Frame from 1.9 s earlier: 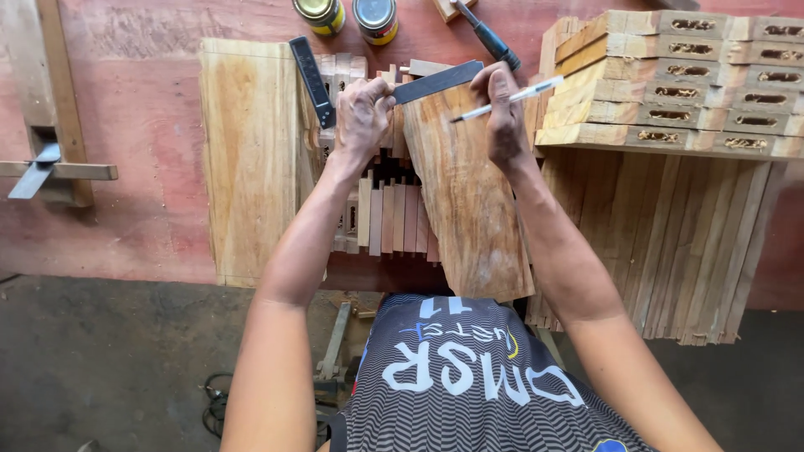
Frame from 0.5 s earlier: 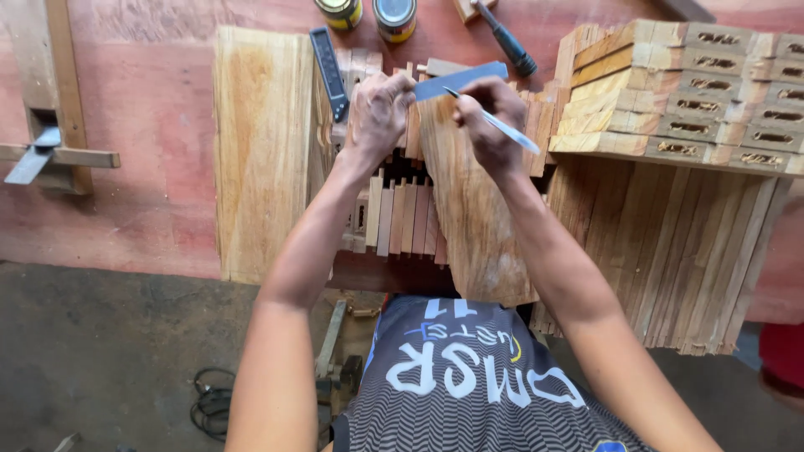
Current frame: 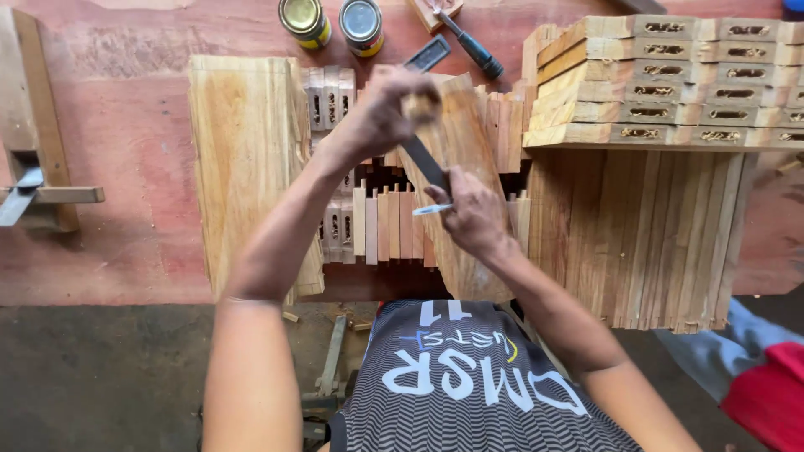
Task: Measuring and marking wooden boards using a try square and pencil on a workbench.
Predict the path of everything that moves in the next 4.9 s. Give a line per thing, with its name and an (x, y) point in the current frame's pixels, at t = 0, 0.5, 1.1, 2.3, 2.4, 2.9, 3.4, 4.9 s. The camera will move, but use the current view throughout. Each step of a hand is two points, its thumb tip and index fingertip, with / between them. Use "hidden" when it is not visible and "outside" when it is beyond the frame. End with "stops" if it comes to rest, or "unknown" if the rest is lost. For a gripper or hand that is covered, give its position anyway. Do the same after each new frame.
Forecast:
try square with black handle: (415, 148) (399, 136) (403, 137) (402, 138) (401, 136) (400, 137) (399, 138) (524, 226)
white pen: (435, 210) (417, 223) (427, 234) (470, 127) (463, 124) (430, 130) (432, 133) (564, 278)
left hand: (426, 116)/(432, 104) (420, 68)/(428, 75) (427, 80)/(434, 78) (426, 80)/(434, 76) (426, 80)/(433, 76) (426, 81)/(431, 77) (426, 81)/(431, 77) (444, 268)/(428, 275)
right hand: (428, 188)/(445, 191) (416, 213)/(429, 182) (423, 225)/(434, 200) (454, 127)/(447, 143) (436, 119)/(434, 122) (420, 123)/(411, 109) (420, 126)/(410, 117) (539, 265)/(551, 258)

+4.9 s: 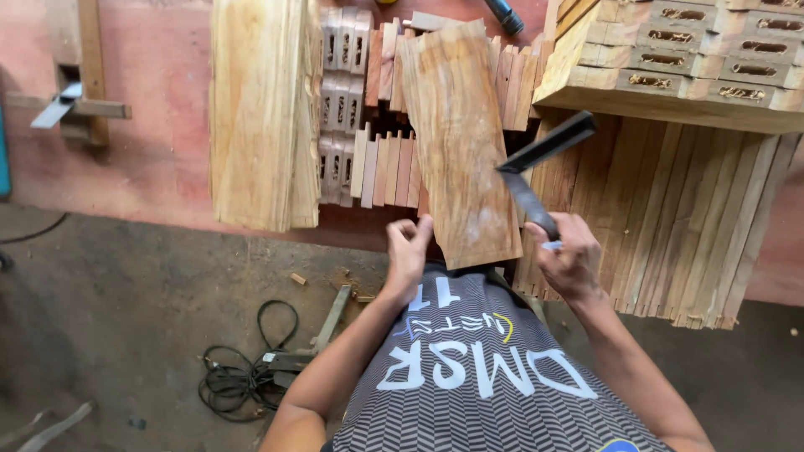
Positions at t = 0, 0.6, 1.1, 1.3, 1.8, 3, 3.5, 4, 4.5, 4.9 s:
try square with black handle: (519, 188) (596, 226) (608, 233) (600, 241) (613, 249) (743, 289) (724, 270) (715, 259) (652, 269) (516, 302)
white pen: (553, 245) (608, 277) (604, 286) (593, 290) (603, 297) (715, 340) (702, 319) (716, 320) (669, 329) (559, 350)
brown wooden board with whitish patch: (460, 147) (444, 151) (261, 120) (249, 113) (244, 135) stops
yellowish wooden board with slotted edge: (672, 100) (672, 100) (672, 100) (672, 100) (672, 100) (669, 174) (459, 245) (453, 204) (483, 208) (455, 200)
left hand: (431, 217)/(417, 227) (430, 267)/(417, 244) (237, 223)/(231, 211) (210, 211)/(215, 209) (162, 245)/(166, 236) (589, 187)/(640, 170) (392, 284)/(404, 254) (422, 244)/(416, 205) (467, 229)/(451, 199) (407, 250)/(405, 252)
right hand: (529, 229)/(543, 224) (590, 258)/(599, 261) (593, 265)/(602, 275) (584, 272)/(594, 281) (596, 279)/(609, 285) (713, 316)/(708, 320) (704, 297)/(699, 305) (701, 296)/(721, 297) (650, 307)/(667, 297) (537, 336)/(546, 319)

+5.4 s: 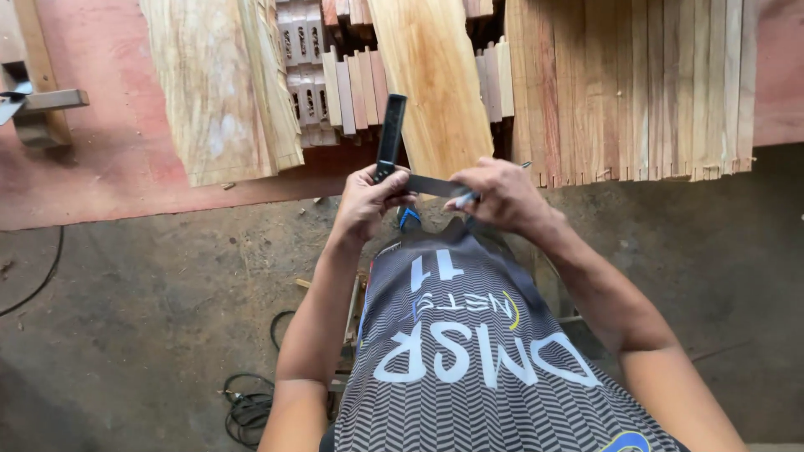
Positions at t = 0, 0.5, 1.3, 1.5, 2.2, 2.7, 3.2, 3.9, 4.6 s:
try square with black handle: (420, 183) (405, 198) (415, 188) stops
white pen: (464, 200) (505, 173) (496, 180) (508, 181) (554, 207) (484, 198) (490, 205) (529, 211) (511, 211)
left hand: (404, 176)/(406, 173) (402, 196)/(372, 158) (410, 201)/(400, 192) (412, 202)/(402, 191) (412, 201)/(402, 193) (403, 206)/(396, 189) (415, 201)/(410, 186) stops
right hand: (456, 200)/(459, 182) (474, 185)/(472, 189) (473, 176)/(479, 162) (484, 172)/(497, 154) (549, 177)/(526, 181) (488, 192)/(475, 173) (485, 197)/(480, 173) (524, 191)/(518, 196) (502, 200)/(504, 200)

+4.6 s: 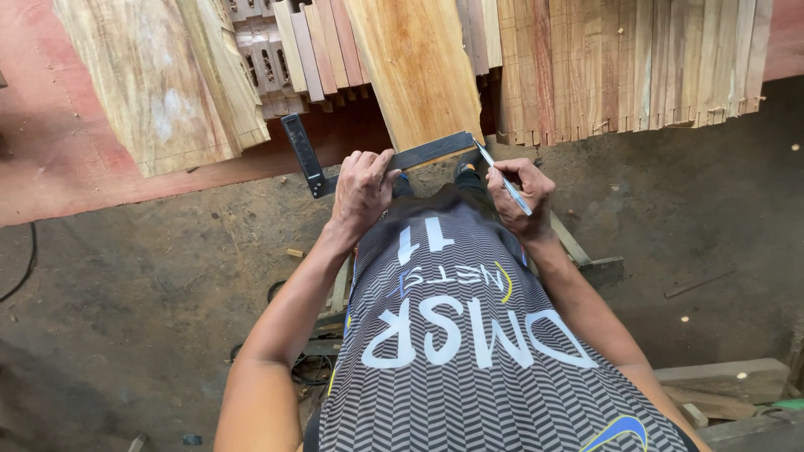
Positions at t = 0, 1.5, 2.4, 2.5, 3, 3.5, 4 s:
try square with black handle: (397, 161) (444, 92) (449, 87) stops
white pen: (504, 180) (500, 165) (500, 159) (499, 159) (499, 160) (500, 160) (544, 161)
left hand: (399, 169)/(392, 154) (460, 144)/(442, 125) (441, 190)/(469, 142) stops
right hand: (494, 167)/(496, 167) (463, 165)/(465, 167) (474, 159)/(471, 163) (475, 159)/(472, 163) (476, 158)/(473, 163) (476, 159)/(472, 163) (533, 149)/(520, 153)

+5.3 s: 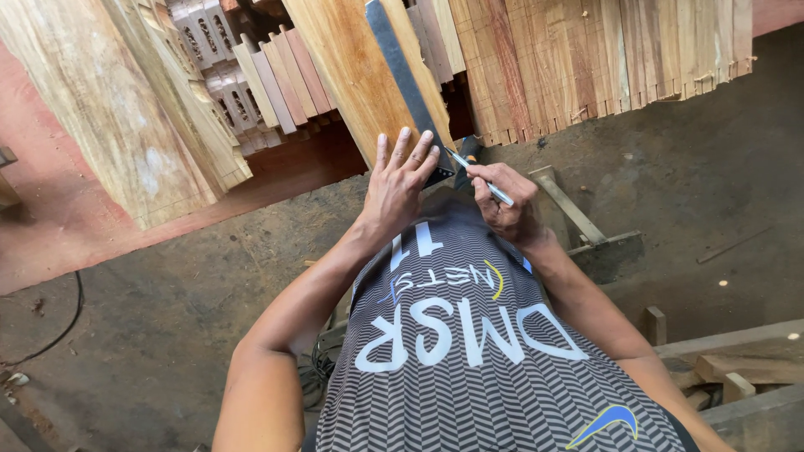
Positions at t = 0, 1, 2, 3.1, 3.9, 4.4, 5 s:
try square with black handle: (412, 98) (376, 87) (432, 101) (328, 117) (327, 108) stops
white pen: (481, 180) (454, 170) outside outside outside outside (499, 1)
yellowish wooden board with slotted edge: (361, 65) (361, 65) (415, 18) (452, 72) (434, 68) stops
left hand: (414, 197)/(437, 153) (384, 126)/(374, 101) (461, 126)/(445, 139) (340, 123)/(333, 143) (336, 110)/(320, 115) (338, 111)/(331, 128) (337, 110)/(330, 129)
right hand: (476, 176)/(465, 169) (426, 170)/(426, 180) (479, 7)/(497, 41) outside outside/(466, 22) outside/(462, 20) (455, 1)/(458, 23)

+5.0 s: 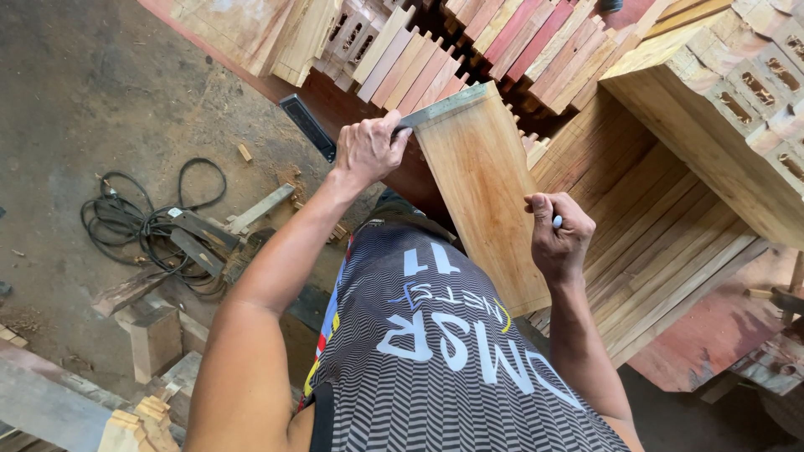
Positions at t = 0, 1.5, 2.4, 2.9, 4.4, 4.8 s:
try square with black handle: (404, 122) (412, 119) (440, 158) (472, 127) (491, 131) (491, 130)
white pen: (557, 222) (518, 128) (541, 210) (518, 207) (551, 147) (545, 139)
left hand: (406, 133)/(387, 137) (405, 133)/(391, 138) (444, 174)/(414, 179) (438, 97)/(425, 112) (448, 87)/(448, 101) (450, 87)/(449, 100)
right hand: (540, 191)/(526, 200) (512, 124)/(513, 118) (544, 167)/(530, 152) (504, 183)/(508, 204) (549, 144)/(551, 140) (541, 136)/(544, 131)

